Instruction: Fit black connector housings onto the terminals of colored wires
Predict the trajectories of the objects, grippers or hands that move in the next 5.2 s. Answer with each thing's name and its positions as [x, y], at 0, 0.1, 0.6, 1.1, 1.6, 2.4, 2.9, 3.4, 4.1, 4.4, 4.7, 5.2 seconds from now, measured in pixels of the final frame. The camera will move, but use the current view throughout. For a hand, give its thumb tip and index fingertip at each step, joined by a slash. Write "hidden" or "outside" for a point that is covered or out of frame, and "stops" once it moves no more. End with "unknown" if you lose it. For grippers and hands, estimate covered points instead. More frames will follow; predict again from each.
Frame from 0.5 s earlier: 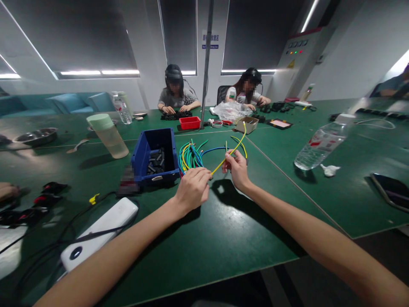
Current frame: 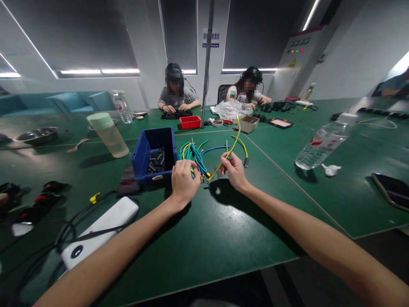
green-yellow striped wire: [231, 151] [231, 151] [228, 151] [228, 152] [228, 156] [229, 156] [231, 155] [232, 154] [231, 155] [231, 153] [234, 151] [240, 143]
left hand: [194, 170]/[196, 170] [188, 167]/[191, 168] [187, 163]/[186, 164] [188, 160]/[177, 167] [185, 163]/[171, 168] [188, 172]/[170, 174] [188, 170]/[171, 174] [182, 162]/[171, 164] [188, 166]/[195, 167] [198, 188]/[205, 189] [194, 192]/[201, 193] [201, 185]/[205, 186]
right hand: [222, 158]/[222, 159] [222, 158]/[222, 160] [218, 162]/[219, 163] [217, 164]/[217, 166] [218, 163]/[218, 165] [222, 160]/[221, 162] [223, 159]/[223, 161] [223, 159]/[222, 161] [221, 160]/[220, 162] [222, 160]/[221, 167] [225, 159]/[222, 164] [220, 160]/[223, 160]

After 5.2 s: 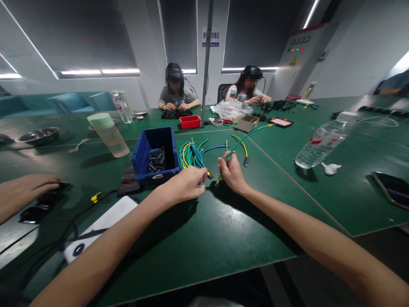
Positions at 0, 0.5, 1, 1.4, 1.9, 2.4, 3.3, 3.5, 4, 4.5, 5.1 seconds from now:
green-yellow striped wire: [240, 142] [232, 151] [237, 150] [239, 150] [236, 153] [231, 151] [231, 152] stops
left hand: [201, 184]/[205, 185] [203, 179]/[214, 172] [201, 178]/[208, 169] [204, 179]/[206, 173] [205, 178]/[205, 177] [207, 179]/[206, 177] [205, 177]/[206, 175] [205, 177]/[206, 176] [205, 178]/[205, 176] [204, 177]/[205, 174] [205, 177]/[204, 171]

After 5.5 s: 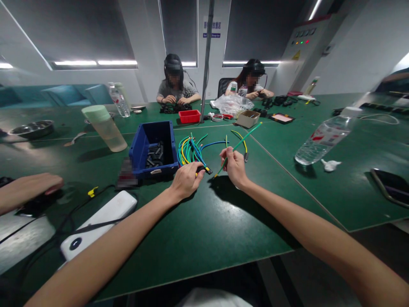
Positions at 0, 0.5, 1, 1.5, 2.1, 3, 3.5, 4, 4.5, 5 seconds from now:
green-yellow striped wire: [236, 147] [248, 148] [245, 150] [244, 152] [249, 168] [234, 160] stops
left hand: [203, 173]/[204, 168] [201, 170]/[201, 165] [201, 170]/[201, 165] [202, 172]/[202, 166] [201, 176]/[203, 173] [195, 176]/[208, 165] [195, 171]/[203, 165] [199, 170]/[205, 164] stops
right hand: [229, 148]/[222, 157] [224, 150]/[224, 153] [224, 150]/[225, 152] [218, 155]/[220, 156] [207, 172]/[208, 172] [210, 162]/[209, 165] stops

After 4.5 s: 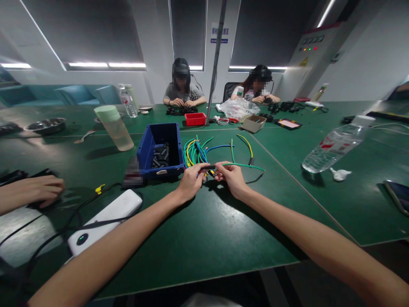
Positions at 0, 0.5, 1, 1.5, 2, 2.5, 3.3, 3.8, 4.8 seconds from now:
left hand: [204, 171]/[210, 166] [205, 172]/[211, 168] [204, 172]/[212, 168] [206, 173]/[212, 168] [205, 173]/[212, 168] [208, 177]/[214, 171] stops

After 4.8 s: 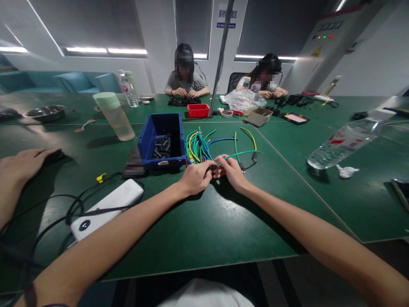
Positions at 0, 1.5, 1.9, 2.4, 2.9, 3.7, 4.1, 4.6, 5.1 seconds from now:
green-yellow striped wire: [238, 153] [238, 153] [240, 156] [241, 157] [244, 157] [245, 158] [246, 156] [253, 148] [256, 133]
black connector housing: [213, 167] [213, 167] [213, 163] [213, 162] [213, 160] [215, 161] [215, 161] [215, 165] [222, 166]
right hand: [219, 158]/[216, 162] [219, 158]/[216, 163] [220, 158]/[217, 164] [220, 158]/[217, 162] [223, 155]/[220, 162] [224, 154]/[221, 161] [223, 155]/[221, 159] [218, 159]/[221, 158] [228, 159]/[226, 154]

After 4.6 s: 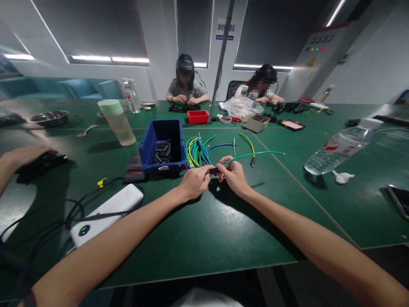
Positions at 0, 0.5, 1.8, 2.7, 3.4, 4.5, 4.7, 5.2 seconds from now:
green-yellow striped wire: [251, 154] [253, 139] [227, 153] [214, 154] [215, 152] [231, 148] stops
black connector housing: [214, 171] [221, 171] [221, 172] [220, 172] [223, 169] [238, 165] [239, 167] [245, 173]
left hand: [209, 175]/[215, 169] [208, 178]/[215, 174] [210, 180]/[214, 180] [209, 180]/[214, 180] [209, 180]/[214, 180] [209, 178]/[215, 167] stops
right hand: [217, 165]/[220, 163] [227, 164]/[225, 160] [221, 167]/[222, 162] [219, 168]/[221, 165] [224, 169]/[223, 162] [239, 153]/[238, 153] [240, 152]/[239, 152] [213, 166]/[213, 166]

